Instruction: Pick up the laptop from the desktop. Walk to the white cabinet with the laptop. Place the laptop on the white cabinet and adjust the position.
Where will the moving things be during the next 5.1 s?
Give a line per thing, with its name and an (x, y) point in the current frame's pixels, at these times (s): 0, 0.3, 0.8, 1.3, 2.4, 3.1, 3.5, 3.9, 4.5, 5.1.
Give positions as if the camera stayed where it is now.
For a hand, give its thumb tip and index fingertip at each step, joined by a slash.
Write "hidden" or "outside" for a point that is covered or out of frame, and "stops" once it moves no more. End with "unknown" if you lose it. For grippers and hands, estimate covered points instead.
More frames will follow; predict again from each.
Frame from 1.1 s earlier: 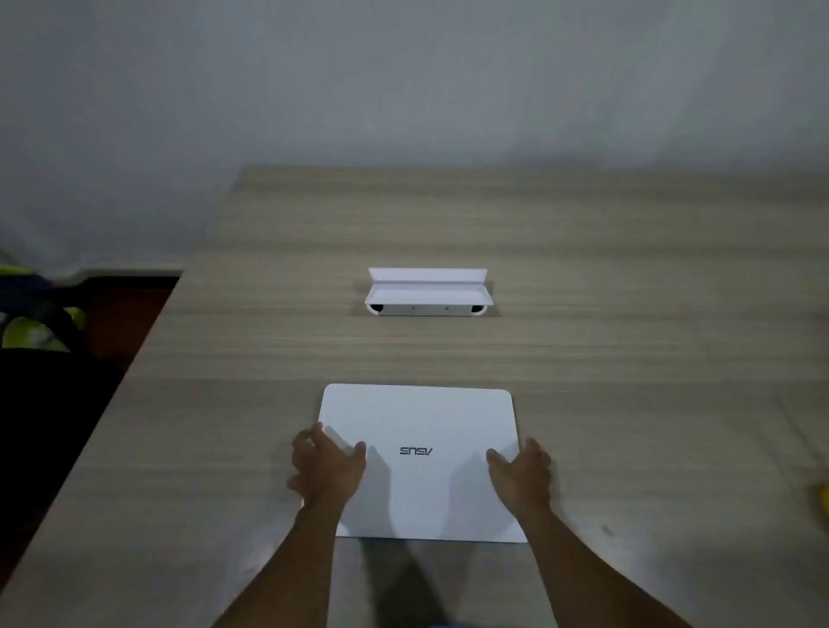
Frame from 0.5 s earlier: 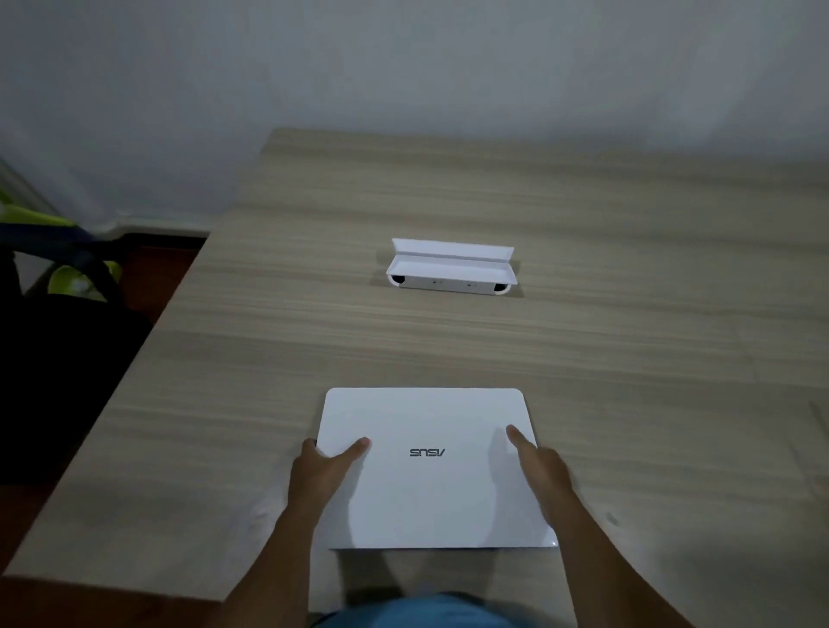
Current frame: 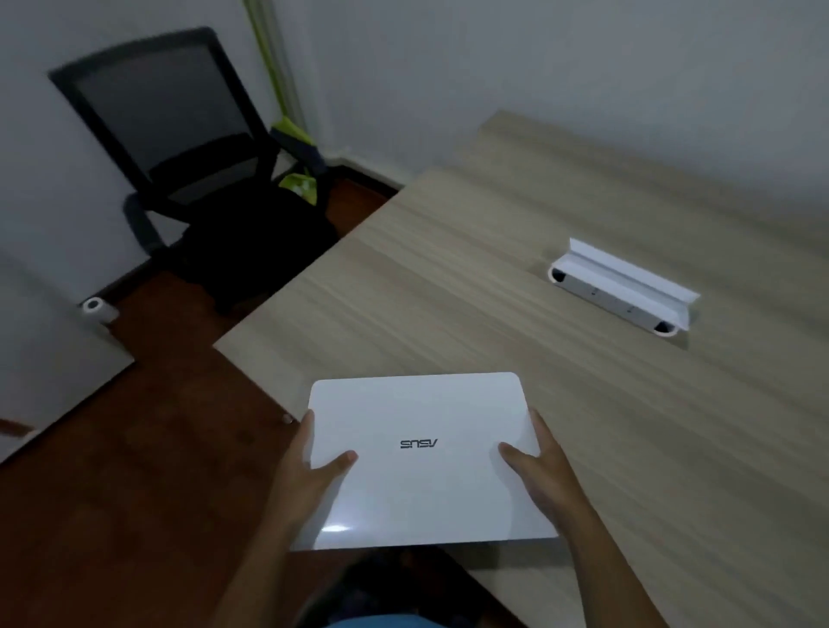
white ASUS laptop: (421, 454) (286, 489) outside outside outside outside outside outside outside outside
left hand: (355, 457)/(320, 412) (209, 515)/(167, 476) outside outside outside outside outside outside outside outside
right hand: (502, 442)/(519, 405) (377, 448)/(384, 396) (78, 464)/(35, 437) outside outside outside outside outside outside outside

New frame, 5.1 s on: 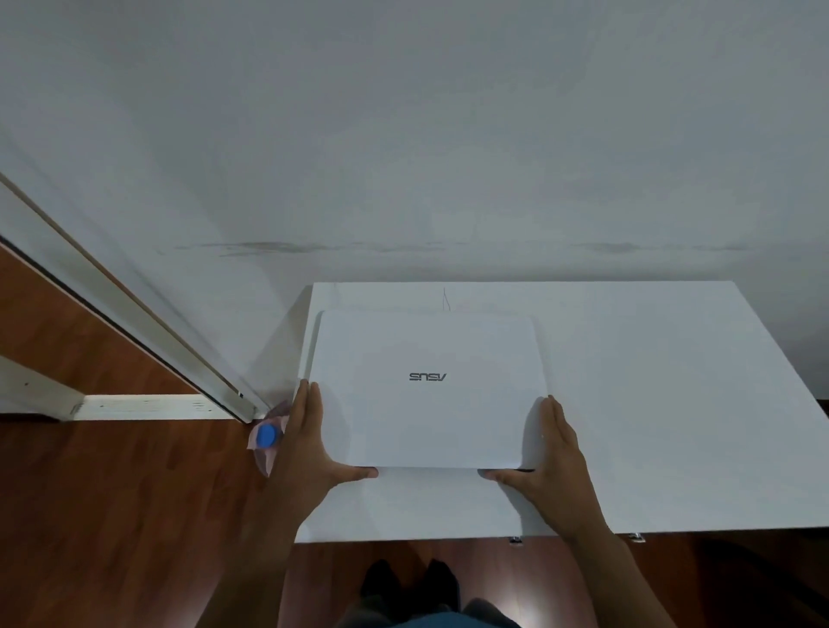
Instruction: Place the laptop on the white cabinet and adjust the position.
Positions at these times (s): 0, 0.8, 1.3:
white ASUS laptop: (427, 386) (418, 325) (417, 326)
left hand: (383, 471)/(309, 379) (378, 393)/(311, 320) (378, 393)/(312, 319)
right hand: (481, 472)/(548, 392) (463, 397)/(525, 333) (465, 397)/(522, 337)

